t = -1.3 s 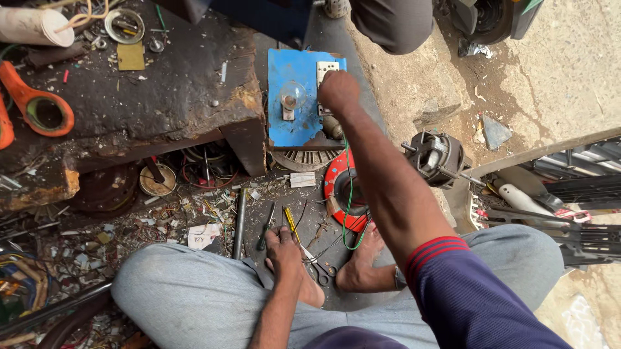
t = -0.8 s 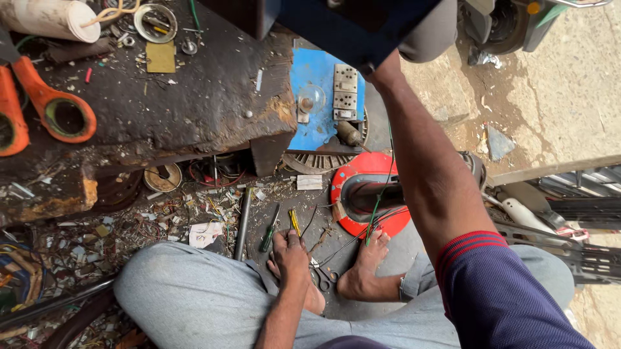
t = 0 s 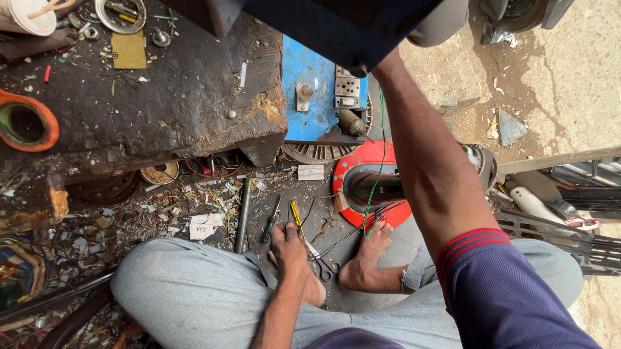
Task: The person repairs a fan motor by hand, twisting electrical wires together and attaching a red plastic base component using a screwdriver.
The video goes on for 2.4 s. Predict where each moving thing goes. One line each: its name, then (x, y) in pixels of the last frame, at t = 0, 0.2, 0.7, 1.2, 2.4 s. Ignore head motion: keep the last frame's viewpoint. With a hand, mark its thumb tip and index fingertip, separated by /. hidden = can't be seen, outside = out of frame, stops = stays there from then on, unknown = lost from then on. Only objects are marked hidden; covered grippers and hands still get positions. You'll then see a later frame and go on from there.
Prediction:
green electrical wire: (378, 176) (379, 193) (363, 217) stops
thin black wire: (307, 214) (308, 218) (304, 218) (306, 255) (305, 245)
left hand: (290, 224)/(292, 227) (290, 225)/(293, 226) (286, 229)/(290, 234) (289, 223)/(289, 224) (284, 217)/(282, 215)
right hand: (350, 35)/(351, 27) (339, 37)/(343, 24) (324, 240)/(328, 232) (323, 222)/(317, 229) (313, 214)/(317, 216)

